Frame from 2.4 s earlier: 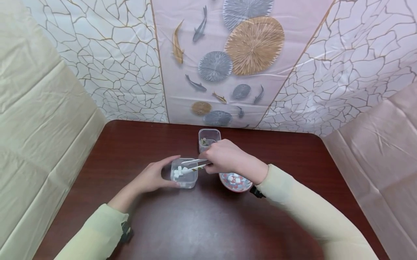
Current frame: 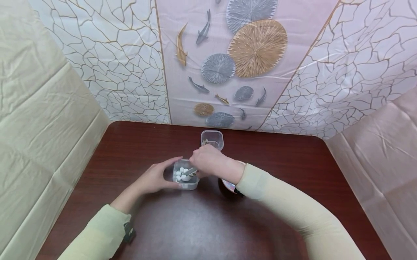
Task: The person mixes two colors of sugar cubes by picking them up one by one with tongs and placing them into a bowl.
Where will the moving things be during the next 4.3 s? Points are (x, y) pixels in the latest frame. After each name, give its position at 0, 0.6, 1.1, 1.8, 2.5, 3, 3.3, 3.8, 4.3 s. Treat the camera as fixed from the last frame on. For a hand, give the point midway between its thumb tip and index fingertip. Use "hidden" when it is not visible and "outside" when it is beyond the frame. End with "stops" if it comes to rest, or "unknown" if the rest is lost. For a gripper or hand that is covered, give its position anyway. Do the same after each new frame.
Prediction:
white tongs: (192, 172) (195, 169) (204, 166) (240, 164) (247, 169) (243, 168) (227, 165) (205, 166) (198, 167)
white sugar cube: (186, 173) (186, 172) (191, 169) (224, 166) (233, 172) (232, 176) stops
right hand: (204, 170) (211, 169) (221, 164) (254, 165) (260, 171) (254, 168) (241, 165) (219, 165) (214, 168)

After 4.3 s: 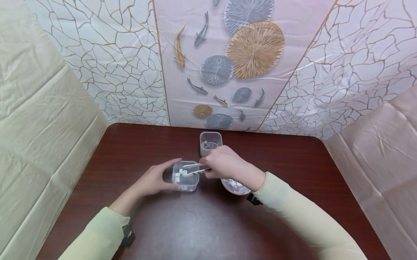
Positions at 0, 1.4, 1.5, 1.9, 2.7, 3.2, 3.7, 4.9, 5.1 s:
white tongs: (197, 168) (191, 172) (191, 172) (190, 172) (199, 169) (220, 165) (246, 167) (223, 167) (214, 167)
white sugar cube: (185, 173) (183, 175) (183, 175) (183, 175) (185, 172) (204, 167) (230, 167) (233, 175) hidden
right hand: (213, 169) (206, 171) (206, 171) (204, 170) (216, 169) (235, 166) (260, 170) (236, 168) (229, 167)

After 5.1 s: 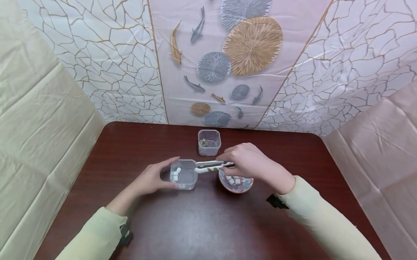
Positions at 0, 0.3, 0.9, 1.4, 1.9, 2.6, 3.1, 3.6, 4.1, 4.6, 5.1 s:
white tongs: (212, 166) (203, 166) (194, 167) (188, 168) (186, 168) (188, 170) (188, 170) (195, 166) (212, 164) (238, 164) (254, 167)
white sugar cube: (179, 170) (179, 170) (179, 170) (179, 170) (179, 170) (181, 172) (182, 174) (184, 171) (196, 166) (222, 165) (238, 168)
right hand: (227, 165) (217, 165) (211, 167) (207, 165) (202, 165) (206, 168) (204, 168) (212, 165) (227, 164) (254, 166) (269, 171)

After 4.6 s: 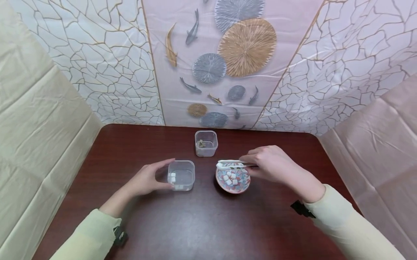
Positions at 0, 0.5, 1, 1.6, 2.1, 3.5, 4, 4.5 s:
white tongs: (235, 164) (250, 167) (247, 167) (214, 165) (191, 166) (182, 171) (182, 169) (185, 167)
white sugar cube: (219, 165) (235, 168) (234, 172) stops
right hand: (250, 166) (265, 170) (262, 171) (228, 163) (207, 163) (197, 165) (197, 165) (202, 163)

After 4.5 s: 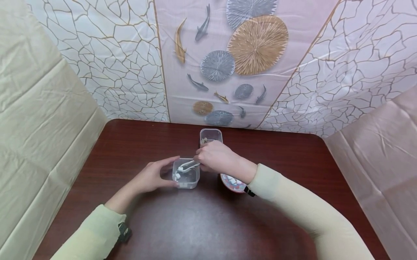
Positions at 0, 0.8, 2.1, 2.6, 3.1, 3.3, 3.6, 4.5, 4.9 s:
white tongs: (190, 165) (220, 161) (256, 170) (247, 166) (215, 164) (207, 165) (195, 167) (187, 170) (192, 167)
white sugar cube: (180, 169) (205, 163) (244, 174) (243, 177) hidden hidden hidden hidden hidden
right hand: (207, 162) (235, 160) (273, 173) (259, 167) (227, 162) (221, 163) (212, 165) (203, 167) (209, 165)

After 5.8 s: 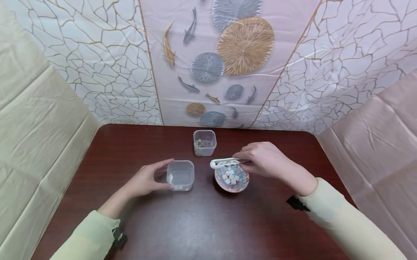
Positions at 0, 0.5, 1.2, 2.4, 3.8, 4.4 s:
white tongs: (227, 162) (243, 169) (238, 172) (190, 170) (184, 171) (181, 169)
white sugar cube: (213, 164) (228, 171) (230, 174) hidden hidden hidden
right hand: (241, 162) (254, 169) (250, 171) (204, 166) (200, 166) (197, 164)

